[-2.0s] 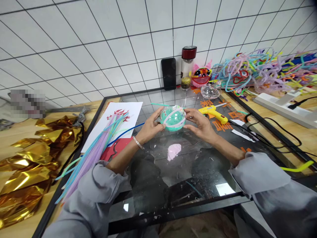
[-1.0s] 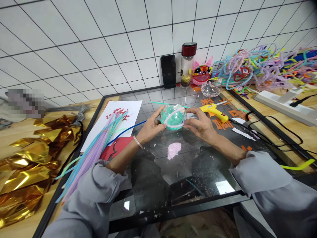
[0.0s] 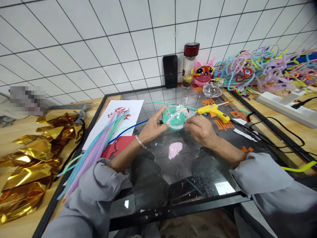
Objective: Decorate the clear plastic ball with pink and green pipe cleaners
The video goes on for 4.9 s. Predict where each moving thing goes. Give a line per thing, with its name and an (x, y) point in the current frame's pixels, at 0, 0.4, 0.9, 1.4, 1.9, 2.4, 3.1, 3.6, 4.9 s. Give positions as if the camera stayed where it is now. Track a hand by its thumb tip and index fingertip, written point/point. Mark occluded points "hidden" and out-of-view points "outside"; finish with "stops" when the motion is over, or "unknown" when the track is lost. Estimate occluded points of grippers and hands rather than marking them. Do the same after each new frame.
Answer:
left hand: (170, 126)/(167, 105) (165, 129)/(167, 107) (166, 131)/(170, 109) (167, 131)/(170, 109) (166, 127)/(164, 106) (166, 127)/(164, 106) (167, 128)/(165, 106) (167, 127)/(165, 106) (165, 121)/(166, 120)
right hand: (189, 126)/(184, 129) (190, 130)/(185, 129) (188, 126)/(185, 113) (186, 125)/(184, 115) (186, 124)/(186, 117) (184, 125)/(187, 126) (185, 125)/(187, 125) (187, 123)/(189, 122) (184, 122)/(184, 116)

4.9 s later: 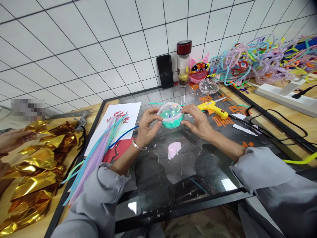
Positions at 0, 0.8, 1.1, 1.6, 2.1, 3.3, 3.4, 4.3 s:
left hand: (162, 122)/(162, 120) (160, 117)/(159, 115) (162, 118)/(159, 116) (163, 118)/(163, 122) (162, 118)/(162, 121) (178, 133)/(167, 110) (178, 133)/(167, 110) (169, 128)/(169, 112)
right hand: (180, 122)/(180, 115) (183, 120)/(180, 116) (185, 120)/(183, 114) (183, 125)/(186, 114) (182, 127)/(183, 106) (175, 127)/(172, 116) (176, 127)/(172, 117) (177, 129)/(170, 119)

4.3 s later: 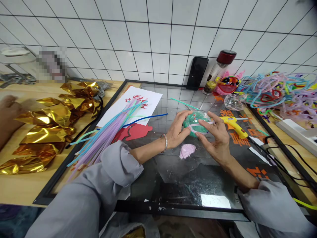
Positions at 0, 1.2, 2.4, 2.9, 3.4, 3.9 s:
clear plastic ball with green and pink pipe cleaners: (197, 124) (192, 123) (197, 121) (200, 122) (201, 122) (203, 122)
left hand: (189, 129)/(195, 114) (180, 120)/(182, 111) (186, 118)/(183, 120) (185, 119)/(185, 123) (186, 116)/(188, 124) (199, 129)/(193, 129)
right hand: (198, 133)/(198, 121) (205, 128)/(205, 119) (208, 128)/(211, 122) (208, 129)/(209, 116) stops

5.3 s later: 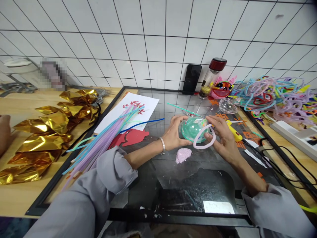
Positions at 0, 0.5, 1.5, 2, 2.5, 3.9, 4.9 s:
left hand: (193, 145)/(189, 119) (196, 143)/(191, 119) (193, 138)/(189, 132) (189, 133)/(188, 135) (184, 129)/(180, 131) (184, 124)/(179, 126) (181, 118)/(178, 121)
right hand: (205, 134)/(204, 118) (195, 135)/(199, 116) (196, 137)/(198, 118) (193, 137)/(196, 119) (202, 146)/(205, 120) (203, 133)/(199, 120) (199, 131)/(194, 123)

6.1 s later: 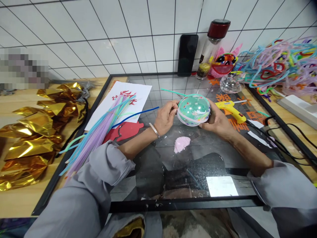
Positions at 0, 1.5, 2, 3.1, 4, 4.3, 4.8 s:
left hand: (177, 109)/(176, 112) (179, 138)/(182, 121) (179, 130)/(180, 127) (176, 118)/(179, 118) (180, 115)/(179, 112) (180, 111)/(178, 107) (180, 117)/(184, 111)
right hand: (196, 126)/(198, 98) (199, 127)/(200, 102) (199, 127)/(201, 101) (202, 127)/(201, 102) (200, 125)/(201, 101) (200, 124)/(196, 107) (200, 123)/(205, 100)

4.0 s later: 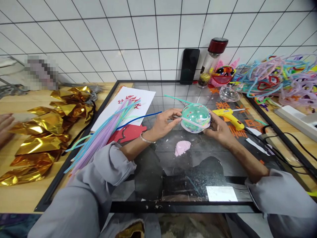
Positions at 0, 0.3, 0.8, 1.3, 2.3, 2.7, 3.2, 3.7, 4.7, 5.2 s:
left hand: (182, 120)/(181, 117) (181, 116)/(180, 112) (181, 122)/(185, 116) (180, 121)/(182, 119) (180, 121)/(181, 122) (181, 122)/(183, 120) (179, 123)/(183, 124) (182, 125)/(184, 126) (180, 116)/(179, 115) (182, 117)/(180, 116)
right hand: (200, 130)/(201, 108) (200, 129)/(197, 114) (200, 129)/(205, 107) stops

